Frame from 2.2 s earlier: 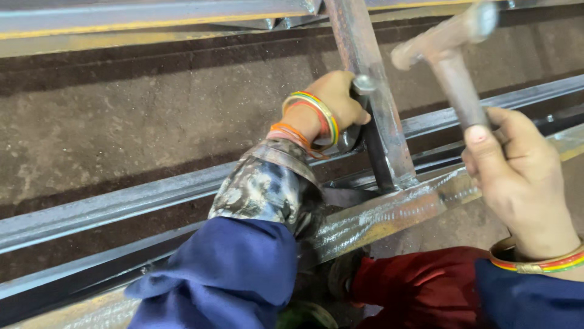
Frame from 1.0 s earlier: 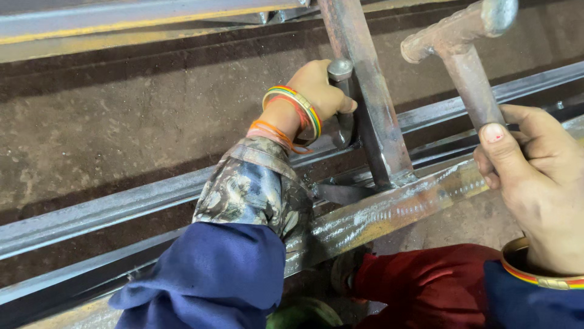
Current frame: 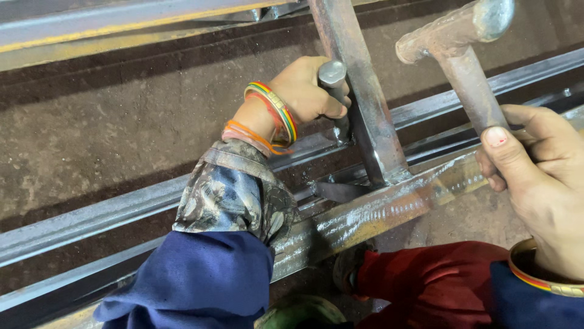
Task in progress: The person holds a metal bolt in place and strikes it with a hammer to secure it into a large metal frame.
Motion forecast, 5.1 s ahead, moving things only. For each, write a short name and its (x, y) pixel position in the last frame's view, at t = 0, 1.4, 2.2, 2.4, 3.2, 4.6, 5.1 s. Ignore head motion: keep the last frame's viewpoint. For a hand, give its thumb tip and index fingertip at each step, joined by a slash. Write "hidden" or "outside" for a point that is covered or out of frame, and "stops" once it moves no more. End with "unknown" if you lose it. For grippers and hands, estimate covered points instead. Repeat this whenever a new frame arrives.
steel hammer with metal handle: (474, 91) (461, 80) (486, 72) (424, 86) (495, 54) (505, 32) (435, 57)
long steel bolt-like chisel: (336, 99) (352, 89) (344, 87) (341, 88) (344, 93) (344, 92) (349, 95)
left hand: (341, 113)/(343, 95) (353, 102)/(357, 87) (354, 98)/(336, 79) (350, 99)/(338, 80) (351, 104)/(339, 87) (349, 99)/(333, 79) (352, 103)/(335, 90)
right hand: (492, 130)/(485, 115) (466, 121)/(474, 97) (488, 113)/(491, 82) (445, 122)/(450, 92) (497, 94)/(485, 72) (500, 77)/(486, 58) (446, 95)/(445, 85)

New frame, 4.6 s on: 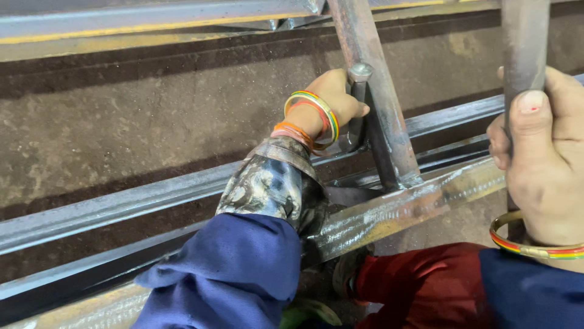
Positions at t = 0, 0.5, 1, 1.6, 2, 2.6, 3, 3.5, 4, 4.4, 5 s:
steel hammer with metal handle: (525, 57) (453, 75) (489, 69) outside outside (498, 14) (471, 54) (460, 75) (489, 42) (527, 25) (552, 193)
left hand: (363, 110)/(347, 90) (364, 114)/(348, 101) (365, 106)/(353, 86) (366, 114)/(354, 98) (363, 106)/(346, 90) (366, 114)/(353, 100) (365, 111)/(353, 95) (367, 115)/(355, 101) (366, 109)/(351, 91) (366, 116)/(351, 100) (369, 98)/(357, 77)
right hand: (519, 97)/(504, 79) (464, 111)/(461, 101) (490, 112)/(497, 97) (511, 63)/(516, 43) (469, 84)/(482, 63) (485, 53)/(501, 39) (477, 84)/(491, 69) (472, 97)/(488, 80) (488, 79)/(499, 64) (497, 83)/(503, 77) outside/(571, 130)

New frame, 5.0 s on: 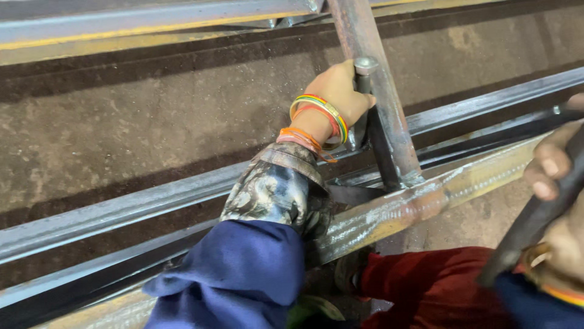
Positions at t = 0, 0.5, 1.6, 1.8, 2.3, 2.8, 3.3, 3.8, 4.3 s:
steel hammer with metal handle: (555, 196) (556, 200) outside outside outside outside (581, 149) (466, 218) (443, 215)
long steel bolt-like chisel: (362, 99) (351, 79) (335, 124) (334, 129) (383, 168) (318, 122) (316, 136) (307, 140) (312, 146)
left hand: (370, 100)/(358, 79) (366, 71)/(334, 60) (357, 122)/(325, 110) (358, 129)/(334, 114) (400, 167)/(392, 151) (331, 123)/(321, 113) (331, 138)/(323, 128) (330, 138)/(318, 127) (336, 134)/(321, 125)
right hand: outside/(574, 133) outside outside outside outside outside (577, 155)/(558, 148) (452, 225)/(470, 188) (444, 232)/(449, 200)

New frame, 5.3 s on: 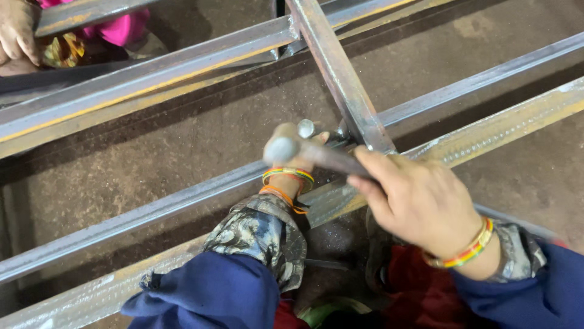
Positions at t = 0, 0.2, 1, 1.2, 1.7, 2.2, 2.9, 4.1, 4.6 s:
steel hammer with metal handle: (349, 164) (368, 134) (371, 141) (353, 142) (421, 100) (399, 95) (419, 89) (429, 107) (475, 111)
long steel bolt-like chisel: (314, 135) (313, 132) (305, 140) (307, 138) (327, 128) (320, 120) (320, 121) (306, 124) (297, 133)
left hand: (320, 135)/(316, 126) (320, 133)/(310, 132) (319, 140)/(311, 132) (320, 136)/(311, 129) (338, 128)/(327, 121) (332, 120)/(322, 115) (330, 121)/(322, 117) (315, 125)/(310, 119) (307, 134)/(301, 125)
right hand: (355, 180)/(361, 153) (379, 151)/(388, 128) (376, 156)/(382, 126) (363, 156)/(370, 133) (425, 119)/(438, 100) (402, 117)/(410, 99) (427, 116)/(432, 100) (433, 130)/(446, 112) (479, 131)/(492, 117)

